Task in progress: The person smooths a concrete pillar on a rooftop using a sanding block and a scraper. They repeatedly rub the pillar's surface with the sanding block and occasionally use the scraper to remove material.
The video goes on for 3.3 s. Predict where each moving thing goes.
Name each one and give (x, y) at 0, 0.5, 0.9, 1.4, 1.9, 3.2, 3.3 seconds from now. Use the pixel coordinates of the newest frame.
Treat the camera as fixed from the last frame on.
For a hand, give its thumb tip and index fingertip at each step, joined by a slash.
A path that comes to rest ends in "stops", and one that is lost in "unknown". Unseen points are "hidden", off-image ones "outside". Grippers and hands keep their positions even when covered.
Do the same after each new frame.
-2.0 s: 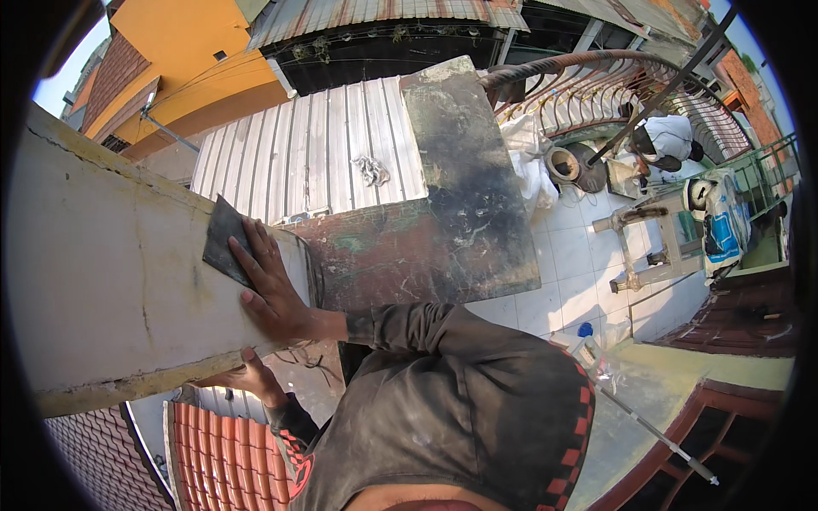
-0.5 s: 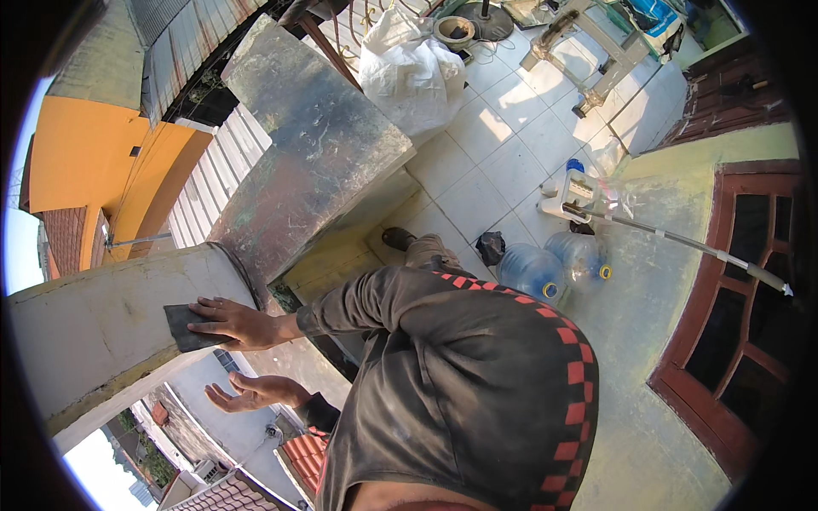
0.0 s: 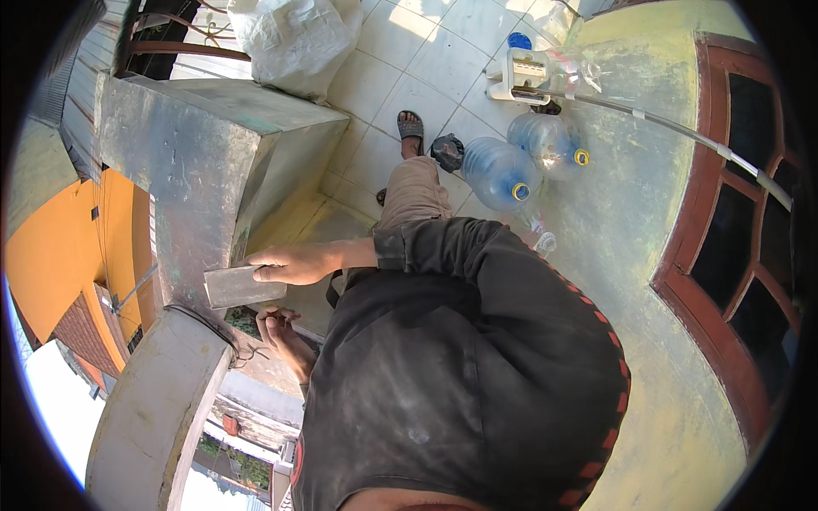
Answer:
dark gray sanding block: (243, 286) (310, 137) (349, 35) outside outside (369, 116) (377, 122)
left hand: (267, 320)/(274, 306) (312, 145)/(314, 136) (349, 38)/(355, 49) outside outside (364, 108)/(400, 108) (373, 115)/(409, 114)
right hand: (256, 278)/(241, 273) (360, 118)/(350, 101) (461, 96)/(448, 98) outside outside unknown

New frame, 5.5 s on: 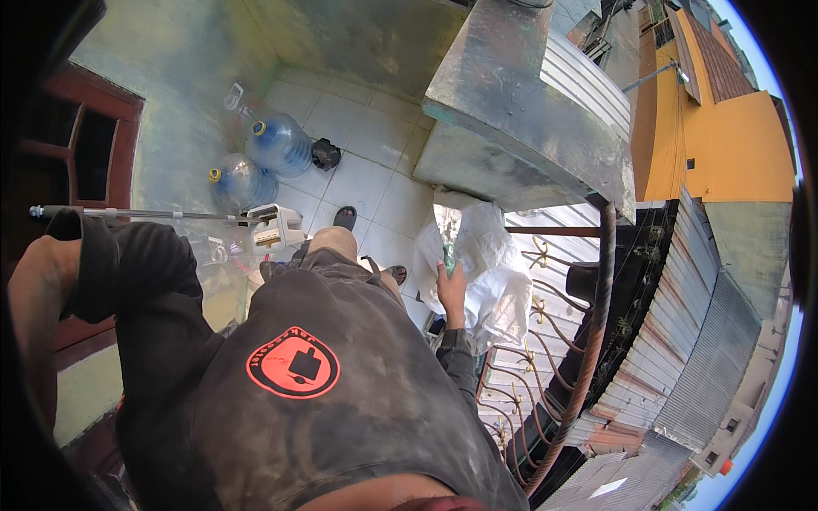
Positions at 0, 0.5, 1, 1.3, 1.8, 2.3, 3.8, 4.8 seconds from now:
dark gray sanding block: hidden (286, 158) (260, 223) (308, 178) (329, 177) (365, 167) (294, 166) (281, 142)
green-handled metal scraper: (449, 243) (500, 157) (482, 178) (438, 220) (489, 219) (513, 204) (415, 204) (383, 123)
right hand: (439, 264)/(447, 265) (468, 179)/(483, 186) (451, 200)/(467, 207) (418, 240)/(431, 243) (465, 227)/(472, 231) (492, 200)/(499, 209) (405, 217)/(410, 230) (375, 131)/(387, 142)

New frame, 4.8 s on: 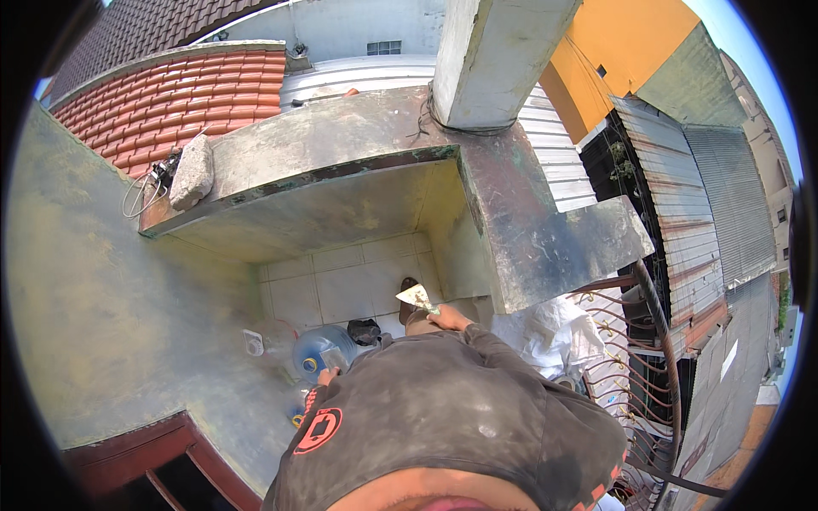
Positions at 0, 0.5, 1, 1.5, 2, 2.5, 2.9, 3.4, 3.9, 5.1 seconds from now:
dark gray sanding block: (334, 362) (346, 281) (356, 234) (319, 192) (291, 192) (285, 188) (279, 186) (278, 190) (277, 196) (356, 201)
green-handled metal scraper: (421, 301) (413, 222) (423, 162) (400, 159) (391, 179) (388, 174) (380, 172) (370, 172) (388, 183) (486, 229)
left hand: (339, 365)/(329, 372) (344, 282)/(340, 289) (356, 232)/(357, 245) (319, 190)/(321, 210) (293, 190)/(299, 218) (288, 187)/(295, 214) (284, 185)/(290, 213) (281, 188)/(289, 214) (280, 192)/(287, 219) (351, 200)/(359, 211)
right hand: (423, 316)/(434, 313) (420, 250)/(427, 253) (413, 195)/(415, 196) (390, 185)/(396, 184) (374, 206)/(393, 203) (375, 201)/(396, 195) (371, 197)/(392, 196) (363, 197)/(384, 197) (373, 209)/(394, 204) (473, 246)/(473, 255)

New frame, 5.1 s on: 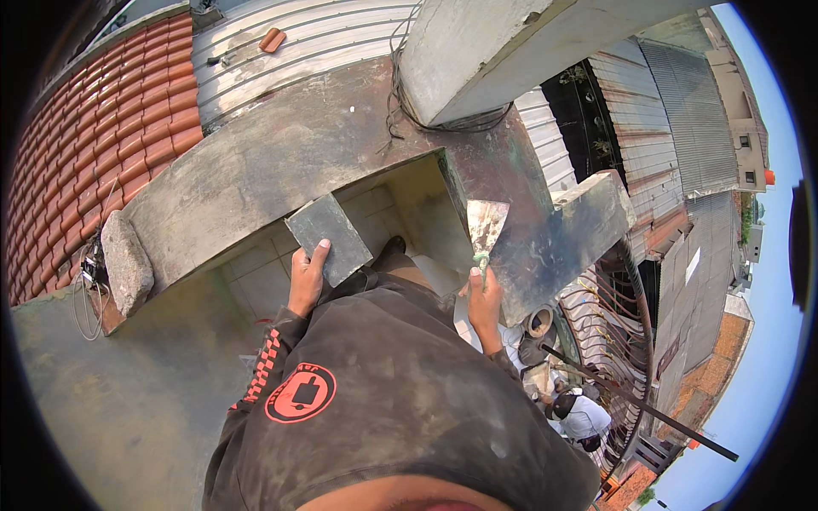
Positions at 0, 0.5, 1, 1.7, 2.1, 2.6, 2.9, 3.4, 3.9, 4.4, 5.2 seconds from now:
dark gray sanding block: (329, 239) (403, 224) (421, 224) (359, 157) (337, 159) (336, 148) stops
green-handled metal scraper: (483, 243) (513, 250) (533, 269) (453, 214) (426, 182) (398, 154) (401, 149) (417, 152) (417, 135) (411, 140) (415, 112)
left hand: (322, 240)/(333, 243) (400, 224)/(400, 232) (418, 221)/(415, 229) (358, 164)/(343, 172) (338, 165)/(315, 130) (372, 133)/(378, 125) (387, 128)/(400, 126) (411, 129)/(418, 133) (429, 121)/(439, 119) (392, 147)/(450, 139) (414, 78)/(437, 86)
right hand: (473, 268)/(470, 269) (509, 277)/(492, 283) (523, 290)/(507, 291) (438, 239)/(442, 241) (419, 213)/(427, 208) (395, 190)/(392, 187) (394, 187)/(387, 184) (401, 184)/(397, 185) (419, 171)/(417, 166) (406, 183)/(393, 197) (399, 159)/(398, 156)

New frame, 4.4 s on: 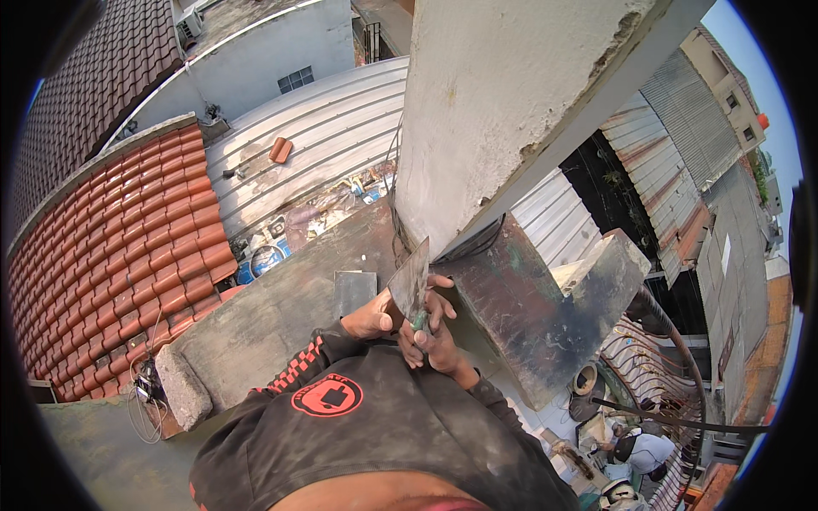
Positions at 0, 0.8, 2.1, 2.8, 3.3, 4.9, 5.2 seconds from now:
green-handled metal scraper: (413, 296) (420, 267) (434, 239) (434, 220) (437, 218) (459, 350) (445, 349)
left hand: (395, 320)/(447, 285) (406, 235)/(428, 235) (415, 199)/(438, 198) (407, 170)/(434, 170) (407, 162)/(437, 161) (364, 349)/(376, 307) (363, 339)/(369, 304)
right hand: (416, 333)/(409, 340) (406, 316)/(408, 303) (404, 308)/(422, 266) (398, 292)/(419, 247) (391, 286)/(416, 238) (431, 367)/(449, 363) (434, 381)/(449, 380)

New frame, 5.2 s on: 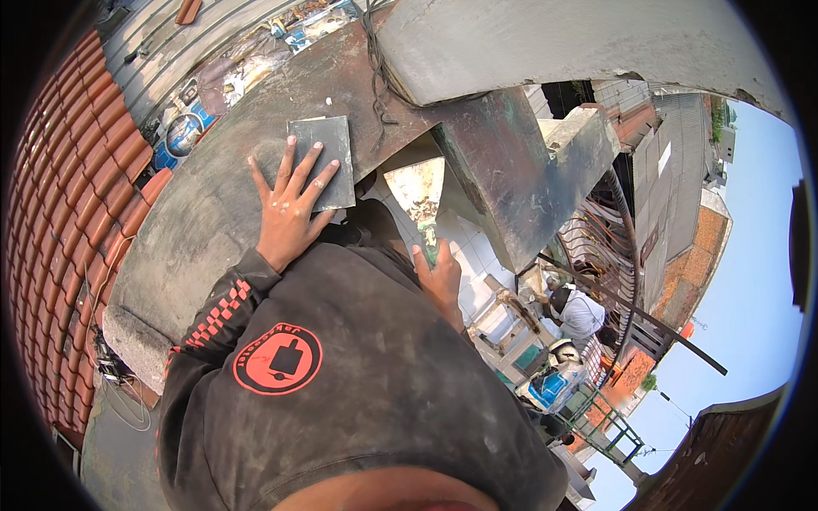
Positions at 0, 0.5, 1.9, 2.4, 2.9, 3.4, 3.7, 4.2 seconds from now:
dark gray sanding block: (321, 162) (298, 164) (450, 249) (455, 261) (435, 288) (388, 277) (375, 273) (404, 269)
green-handled metal scraper: (422, 207) (421, 212) (506, 229) (516, 242) stops
left hand: (330, 208)/(337, 163) (278, 190)/(280, 195) (454, 242)/(453, 240) (451, 245)/(447, 248) (431, 268)/(423, 271) (368, 275)/(369, 266) (358, 272)/(359, 267) (400, 268)/(394, 261)
right hand: (413, 247)/(427, 243) (422, 249)/(433, 245) (489, 271)/(516, 251) (501, 289)/(512, 275) (457, 288)/(452, 265) (404, 283)/(401, 265) (391, 280)/(394, 259) (394, 299)/(423, 246)

